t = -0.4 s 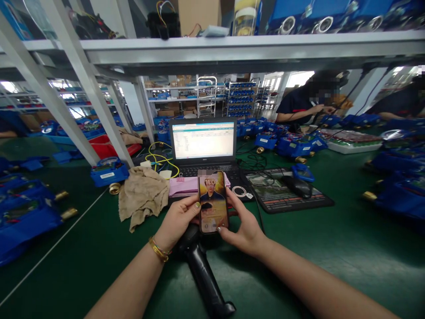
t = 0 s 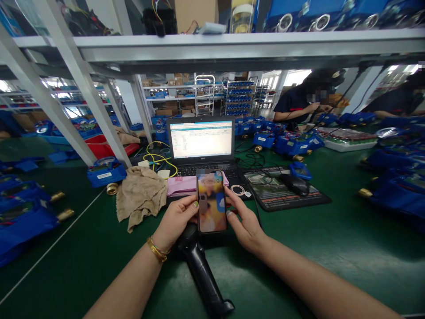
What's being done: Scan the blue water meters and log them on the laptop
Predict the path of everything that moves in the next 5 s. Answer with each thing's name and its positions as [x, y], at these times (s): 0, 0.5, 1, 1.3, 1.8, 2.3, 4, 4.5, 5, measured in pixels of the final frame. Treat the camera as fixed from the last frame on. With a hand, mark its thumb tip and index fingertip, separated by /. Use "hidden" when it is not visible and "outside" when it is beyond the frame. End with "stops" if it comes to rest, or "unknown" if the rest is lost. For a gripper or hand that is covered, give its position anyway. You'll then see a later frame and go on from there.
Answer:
smartphone: [212, 201] [211, 200] [211, 202] [211, 201] [210, 201] [211, 202] hidden hidden [169, 150]
left hand: [206, 204]/[208, 195] [205, 202]/[207, 195] [204, 202]/[207, 195] [205, 203]/[208, 195] [202, 202]/[195, 185] [202, 201]/[188, 178] unknown
right hand: [229, 212]/[224, 187] [223, 222]/[223, 185] [224, 222]/[224, 186] [225, 223]/[225, 187] [217, 233]/[225, 188] [219, 233]/[224, 190] [218, 211]/[223, 179] [221, 211]/[223, 181] [226, 211]/[221, 190]

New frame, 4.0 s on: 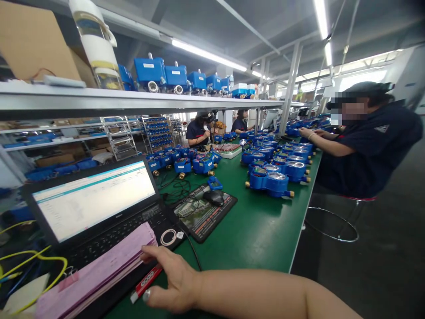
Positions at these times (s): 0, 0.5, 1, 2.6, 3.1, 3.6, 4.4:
right hand: [144, 309]/[142, 249] [143, 313]/[141, 254] [151, 304]/[140, 271] [155, 300]/[145, 278] stops

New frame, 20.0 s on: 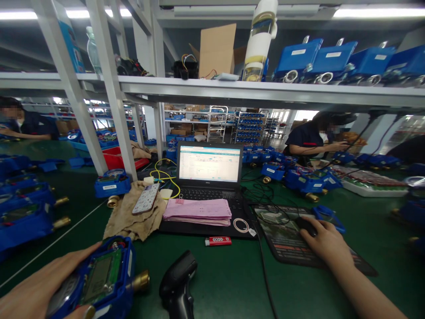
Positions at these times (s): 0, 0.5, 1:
right hand: [302, 227]/[303, 217] [301, 226]/[303, 217] [295, 221]/[299, 214]

